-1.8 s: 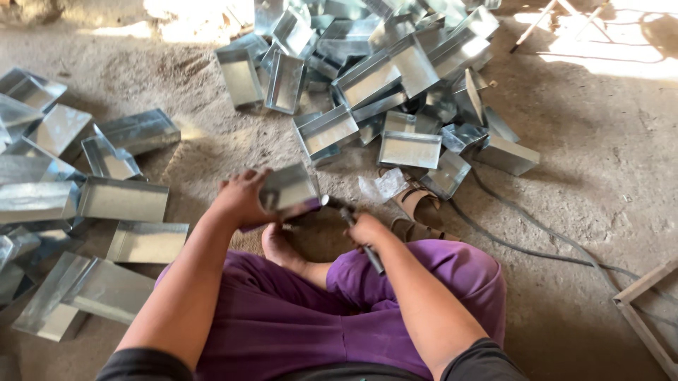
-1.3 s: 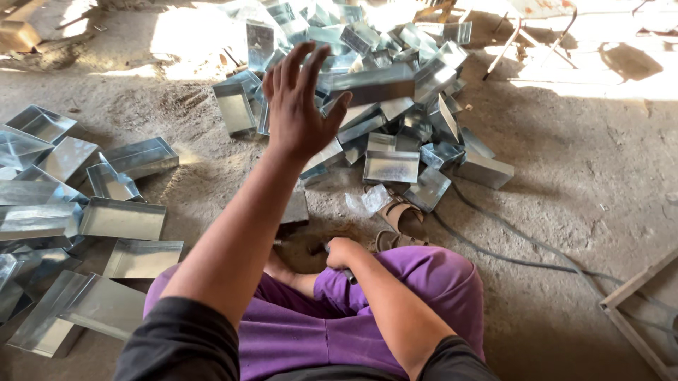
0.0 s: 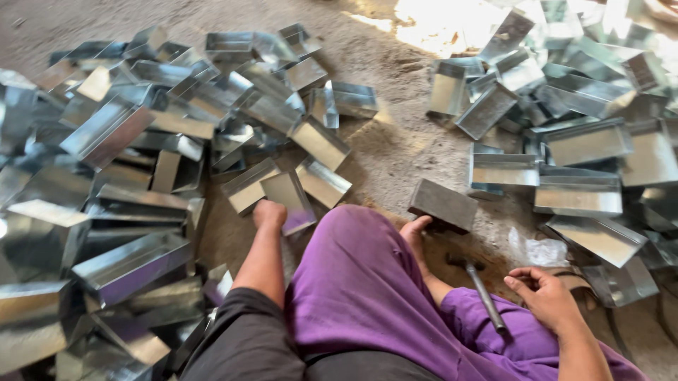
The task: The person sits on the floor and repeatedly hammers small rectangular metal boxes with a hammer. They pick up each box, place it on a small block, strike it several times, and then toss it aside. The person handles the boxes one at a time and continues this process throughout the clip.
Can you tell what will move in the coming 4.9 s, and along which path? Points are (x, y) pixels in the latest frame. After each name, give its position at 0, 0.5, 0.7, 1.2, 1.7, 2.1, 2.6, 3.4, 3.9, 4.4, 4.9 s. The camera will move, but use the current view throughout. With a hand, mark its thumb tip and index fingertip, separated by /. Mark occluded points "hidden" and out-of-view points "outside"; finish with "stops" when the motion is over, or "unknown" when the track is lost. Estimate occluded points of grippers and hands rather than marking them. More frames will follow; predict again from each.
ball-peen hammer: (477, 284) (469, 296) (475, 287) (617, 228) (541, 220) outside (526, 188) (507, 220) (518, 229) (505, 234) (573, 244)
rectangular sheet-metal box: (288, 201) (417, 171) (437, 180) (434, 193) (437, 195) (470, 213) (468, 213) (435, 195) (434, 200) (436, 199) (411, 208)
left hand: (280, 201)/(274, 202) (417, 161)/(424, 154) (443, 172)/(445, 169) (439, 190)/(445, 186) (445, 190)/(449, 187) (446, 205)/(451, 187) (445, 204)/(452, 185) (440, 193)/(447, 189) (430, 230)/(442, 179) (426, 228)/(437, 179) (422, 201)/(400, 181)
right hand: (508, 280)/(511, 277) (462, 290)/(468, 284) (470, 281)/(473, 278) (560, 246)/(605, 235) (522, 248)/(547, 231) outside (520, 227)/(537, 204) (499, 249)/(513, 234) (513, 260)/(528, 244) (503, 264)/(514, 248) (537, 254)/(555, 246)

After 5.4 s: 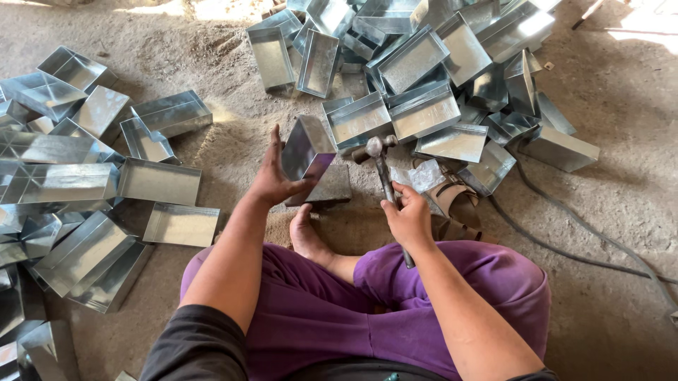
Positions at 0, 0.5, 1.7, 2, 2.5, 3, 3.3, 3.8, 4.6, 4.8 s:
ball-peen hammer: (383, 175) (386, 175) (386, 172) (387, 157) (369, 171) (485, 114) (333, 150) (396, 161) (366, 164) (350, 178)
rectangular sheet-metal box: (307, 157) (307, 178) (297, 190) (295, 180) (297, 175) (341, 173) (340, 173) (302, 178) (305, 182) (308, 180)
left hand: (316, 188)/(273, 132) (312, 205)/(292, 151) (282, 180)/(281, 172) (299, 173)/(303, 165) (303, 168)/(307, 163) (313, 171)/(310, 158) (311, 169)/(310, 159) (305, 172)/(313, 165) (307, 215)/(301, 155) (303, 213)/(303, 154)
right hand: (384, 201)/(392, 184) (384, 200)/(393, 181) (384, 199)/(393, 180) (390, 191)/(400, 172) (376, 197)/(383, 180) (429, 175)/(443, 164) (347, 172)/(350, 148) (393, 191)/(402, 176) (371, 191)/(378, 179) (361, 196)/(362, 181)

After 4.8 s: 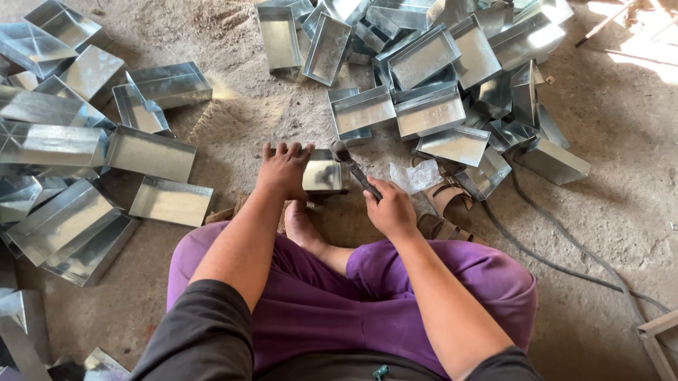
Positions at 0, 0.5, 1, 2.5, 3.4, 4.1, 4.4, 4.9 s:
ball-peen hammer: (357, 173) (363, 180) (373, 177) (361, 212) (362, 208) (370, 187) (370, 194) (368, 203)
rectangular sheet-metal box: (307, 171) (305, 172) (303, 173) (299, 162) (489, 88) stops
rectangular sheet-metal box: (97, 252) (97, 252) (97, 252) (97, 252) (97, 252) (97, 252) (112, 261) (267, 151)
left hand: (304, 204)/(309, 145) (309, 202)/(307, 142) (308, 206)/(298, 152) (317, 197)/(311, 141) (271, 225)/(261, 195) (144, 261)/(104, 246) (156, 262)/(154, 257) (245, 171)/(247, 170)
right hand: (366, 191)/(369, 176) (371, 201)/(376, 188) (381, 205)/(387, 188) (354, 227)/(364, 197) (356, 221)/(369, 190) (367, 204)/(383, 178) (364, 207)/(380, 182) (364, 207)/(366, 211)

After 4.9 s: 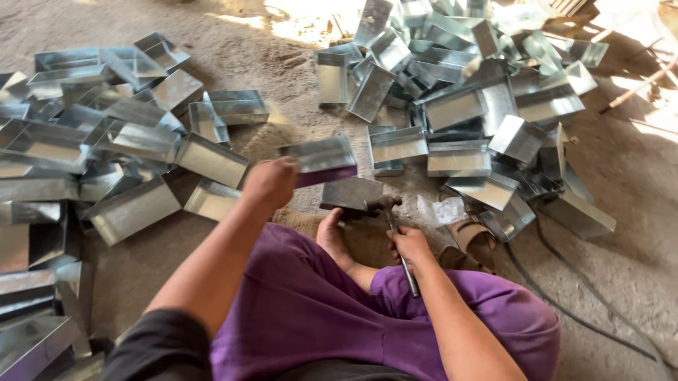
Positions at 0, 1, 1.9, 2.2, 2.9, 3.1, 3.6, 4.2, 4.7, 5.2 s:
ball-peen hammer: (393, 228) (395, 193) (401, 190) (411, 191) (418, 188) (435, 186) (505, 188) (422, 191) (423, 193) (488, 167)
rectangular sheet-metal box: (316, 162) (337, 179) (324, 194) (340, 182) (359, 167) (363, 165) (326, 196) (334, 190) (345, 195) (370, 184)
left hand: (289, 179)/(290, 179) (333, 212)/(332, 159) (330, 185)/(307, 171) (343, 193)/(322, 154) (357, 200)/(336, 146) (359, 201)/(339, 148) (334, 193)/(322, 185) (334, 207)/(319, 162) (334, 179)/(334, 179) (348, 184)/(347, 162)
right hand: (389, 231)/(390, 236) (398, 212)/(403, 199) (399, 208)/(405, 194) (410, 209)/(417, 193) (419, 208)/(428, 190) (424, 209)/(434, 190) (475, 209)/(484, 195) (415, 209)/(420, 204) (418, 214)/(421, 204) (480, 193)/(486, 188)

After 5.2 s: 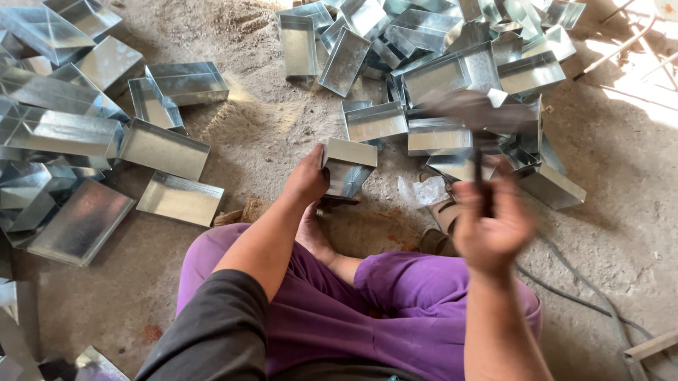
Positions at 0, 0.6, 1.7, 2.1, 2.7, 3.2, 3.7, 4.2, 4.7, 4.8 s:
ball-peen hammer: (479, 153) (370, 136) (424, 178) (348, 195) (372, 193) (397, 179) (369, 128) (363, 138) (408, 158) (426, 165)
rectangular sheet-metal box: (347, 168) (353, 169) (311, 159) (308, 156) (313, 154) (334, 169) (343, 166) (345, 166) (344, 163) (347, 160)
left hand: (323, 167)/(320, 142) (329, 173)/(327, 151) (290, 149)/(289, 153) (289, 158)/(282, 145) (329, 155)/(334, 158) (320, 155)/(320, 146) (324, 156)/(326, 142) (326, 158)/(325, 144) (323, 156)/(326, 138) (324, 157)/(329, 138)
right hand: (470, 183)/(476, 176) (382, 175)/(388, 149) (414, 207)/(425, 189) (362, 217)/(365, 195) (380, 217)/(385, 205) (396, 206)/(402, 194) (379, 159)/(388, 138) (370, 167)/(379, 147) (407, 188)/(417, 169) (420, 195)/(427, 178)

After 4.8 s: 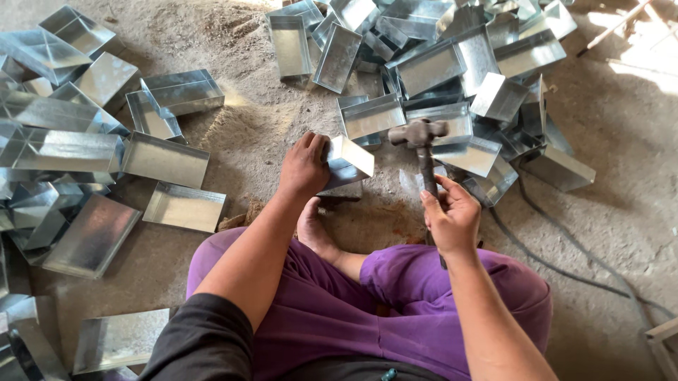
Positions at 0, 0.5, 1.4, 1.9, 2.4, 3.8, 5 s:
ball-peen hammer: (425, 162) (407, 181) (408, 174) (426, 168) (386, 172) (428, 157) (365, 177)
rectangular sheet-metal box: (345, 162) (310, 175) (319, 175) (306, 170) (306, 169) (310, 168) (312, 186)
left hand: (322, 161)/(325, 142) (326, 165)/(319, 150) (301, 188)/(294, 135) (315, 166)/(321, 159) (318, 161)/(321, 159) (322, 162)/(330, 158) (309, 214)/(324, 156)
right hand: (420, 193)/(426, 176) (405, 206)/(409, 191) (405, 201)/(411, 187) (423, 198)/(434, 180) (388, 198)/(397, 181) (417, 186)/(424, 177) (377, 197)/(380, 183)

